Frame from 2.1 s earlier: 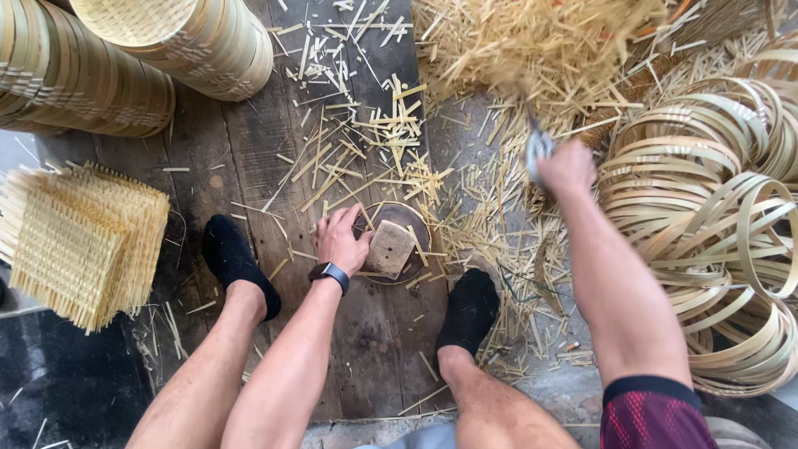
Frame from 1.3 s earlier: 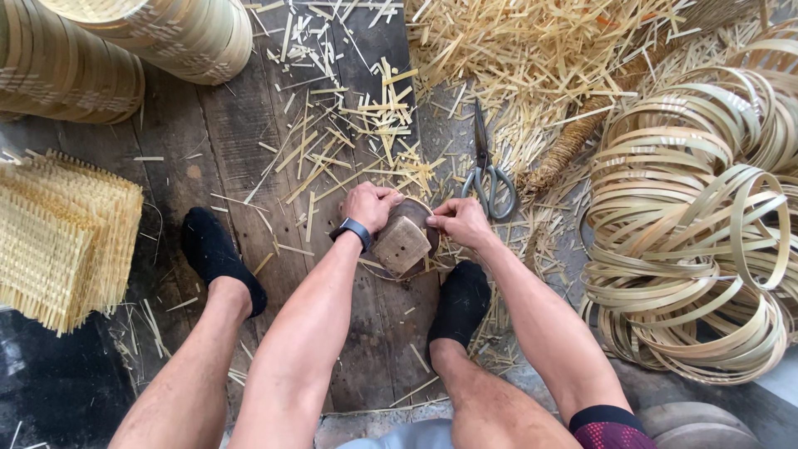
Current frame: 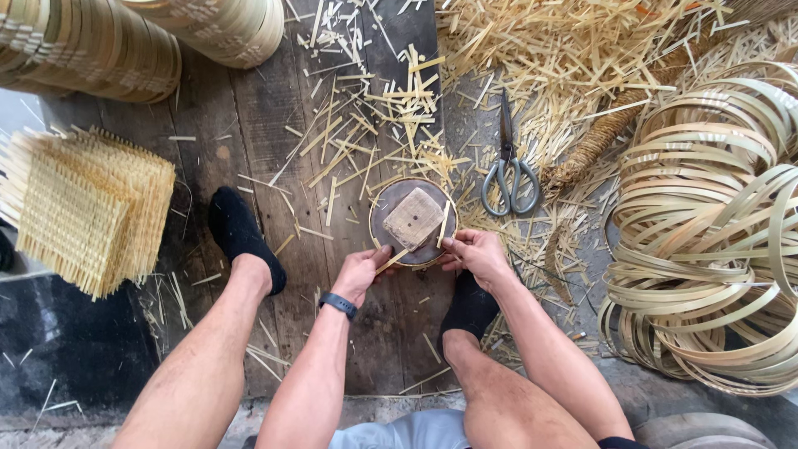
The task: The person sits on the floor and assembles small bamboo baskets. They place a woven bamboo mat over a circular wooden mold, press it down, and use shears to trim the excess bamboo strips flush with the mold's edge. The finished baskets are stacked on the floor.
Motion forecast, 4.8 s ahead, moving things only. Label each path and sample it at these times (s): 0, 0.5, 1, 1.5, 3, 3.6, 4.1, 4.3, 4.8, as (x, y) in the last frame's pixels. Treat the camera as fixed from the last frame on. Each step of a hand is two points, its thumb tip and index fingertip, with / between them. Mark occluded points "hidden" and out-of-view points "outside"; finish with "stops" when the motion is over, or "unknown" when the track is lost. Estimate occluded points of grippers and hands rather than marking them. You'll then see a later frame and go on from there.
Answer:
round wooden mold with block: (413, 222) (410, 219) (424, 217) (429, 213) (425, 229) (411, 223) (399, 218) stops
round woven bamboo basket: (413, 263) (412, 260) (407, 205) (418, 191) (368, 210) (387, 206) (365, 111) outside outside
left hand: (388, 249)/(394, 258) (387, 241)/(387, 255) (395, 252)/(369, 212) (402, 205)/(404, 193) (320, 171)/(332, 178) (437, 242)/(416, 213) (348, 163)/(359, 143) (217, 31)/(233, 22) outside
right hand: (445, 240)/(444, 243) (451, 229)/(453, 227) (416, 242)/(452, 202) (418, 239)/(451, 203) (445, 220)/(435, 217) (453, 244)/(453, 242) stops

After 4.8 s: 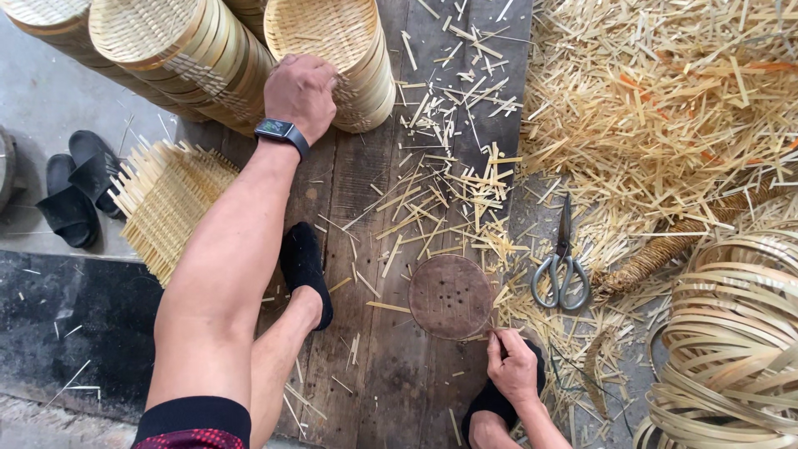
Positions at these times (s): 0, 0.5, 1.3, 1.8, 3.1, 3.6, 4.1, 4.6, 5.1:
square woven bamboo mat: (160, 218) (160, 218) (174, 203) (217, 170) (450, 289) (448, 289) (450, 291) (448, 291) (457, 293)
left hand: (329, 81)/(332, 77) (312, 134)/(307, 99) (196, 233)/(192, 229) (210, 188)/(215, 194) (420, 285)/(403, 268) (417, 285)/(406, 274) (446, 331)/(445, 334) stops
right hand: (493, 336)/(493, 331) (494, 336)/(494, 334) (495, 334)/(498, 333) (495, 332)/(497, 332) (485, 298)/(491, 289) (484, 296)/(495, 287) (486, 298)/(498, 290) (485, 298)/(498, 291) (501, 299)/(517, 291)

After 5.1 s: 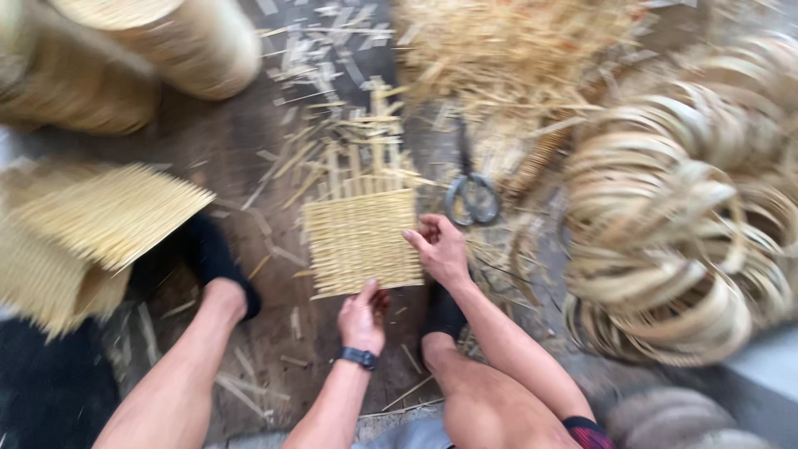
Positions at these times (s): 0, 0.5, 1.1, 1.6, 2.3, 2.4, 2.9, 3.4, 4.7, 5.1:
thin bamboo hoop: hidden (729, 234) (430, 282) (443, 336) (418, 319) (399, 293) (374, 270) (375, 257) (373, 237) (373, 239)
left hand: (372, 283)/(369, 286) (413, 300)/(415, 298) (364, 231)/(383, 220) (349, 239)/(387, 255) (355, 228)/(383, 258) (335, 222)/(366, 242) (305, 217)/(311, 244) (312, 216)/(314, 241) (332, 239)/(326, 239) (335, 242)/(328, 242)
right hand: (408, 233)/(422, 220) (702, 268)/(712, 265) (518, 294)/(494, 269) (413, 285)/(409, 274) (368, 275)/(376, 261) (375, 239)/(393, 221) (420, 201)/(401, 224) (406, 199)/(404, 222) (410, 225)/(414, 218) (409, 227)/(420, 222)

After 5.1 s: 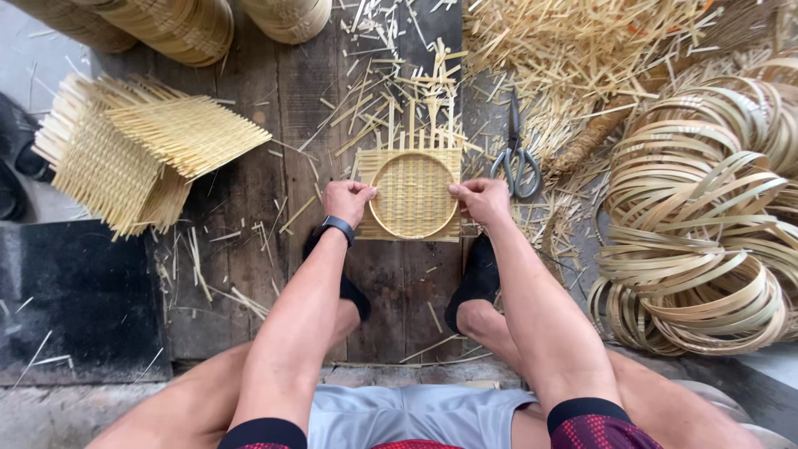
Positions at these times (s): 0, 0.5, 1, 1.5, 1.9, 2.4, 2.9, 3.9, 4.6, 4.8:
square woven bamboo mat: (410, 193) (410, 190) (410, 190) (410, 190) (409, 185) (414, 194) (427, 194) (424, 195) (416, 203) (416, 202)
left hand: (374, 190)/(366, 189) (372, 190)/(367, 194) (374, 186)/(367, 188) (372, 188)/(365, 188) (372, 184)/(366, 183) (378, 190)/(368, 187) (419, 154)/(416, 156) (420, 156)/(417, 154) (416, 154)/(415, 156) (414, 156)/(404, 147)
right hand: (452, 188)/(463, 187) (450, 187)/(454, 196) (449, 184)/(457, 182) (451, 185)/(457, 183) (449, 185)/(455, 185) (457, 183)/(464, 190) (420, 233)/(417, 245) (418, 234)/(420, 242) (426, 151)/(432, 157) (424, 138)/(422, 140)

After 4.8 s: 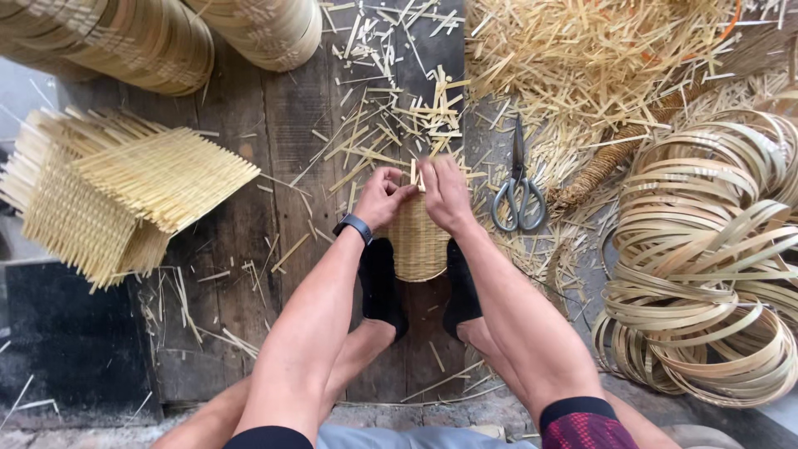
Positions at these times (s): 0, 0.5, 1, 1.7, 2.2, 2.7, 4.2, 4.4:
metal shears with grey handles: (517, 182) (517, 182) (517, 182) (495, 191) (522, 201) (522, 201) (476, 225) (480, 224)
round wooden mold with block: hidden hidden hidden (409, 249) (410, 252) (429, 246) (430, 236) (425, 236)
square woven bamboo mat: (419, 234) (415, 241) (418, 223) (406, 265) (403, 285) (424, 277) (388, 212) (384, 212)
thin bamboo hoop: (419, 232) (413, 239) (414, 226) (408, 253) (418, 254) (427, 244) (425, 237) (421, 236)
left hand: (415, 187)/(404, 176) (378, 212)/(379, 214) (340, 211)/(354, 214) (347, 238)/(347, 235) (350, 237)/(347, 232) (415, 245)/(394, 229) (442, 263)/(411, 212) (430, 267)/(413, 213)
right hand: (424, 172)/(423, 172) (382, 198)/(400, 197) (428, 227)/(438, 209) (474, 237)/(482, 209) (410, 270)/(413, 215) (435, 223)/(447, 194) (478, 241)/(506, 226) (492, 229)/(511, 228)

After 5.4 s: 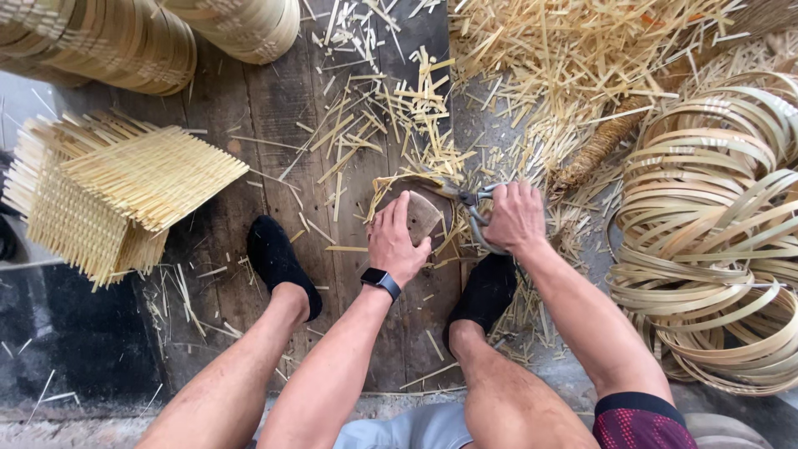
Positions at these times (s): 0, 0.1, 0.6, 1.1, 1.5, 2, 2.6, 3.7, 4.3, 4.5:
metal shears with grey handles: (470, 200) (476, 201) (490, 198) (475, 197) (480, 198) (477, 197) (477, 200) (468, 199) (513, 172) (511, 174)
square woven bamboo mat: (387, 185) (386, 184) (394, 184) (399, 185) (404, 177) (407, 177) (408, 177) (407, 182) (429, 188) (436, 189)
left hand: (426, 239)/(402, 190) (421, 241)/(405, 191) (420, 242)/(412, 192) (412, 249)/(421, 197) (431, 232)/(379, 191) (421, 243)/(395, 188) (432, 239)/(393, 189) (420, 248)/(411, 192) (436, 251)/(404, 198) (403, 196)/(381, 183)
right hand: (493, 211)/(505, 198) (502, 202)/(513, 202) (520, 202)/(529, 205) (486, 211)/(510, 196) (490, 208)/(514, 194) (498, 204)/(513, 198) (487, 213)/(514, 201) (478, 212)/(505, 194) (513, 202)/(544, 186) (482, 214)/(490, 201)

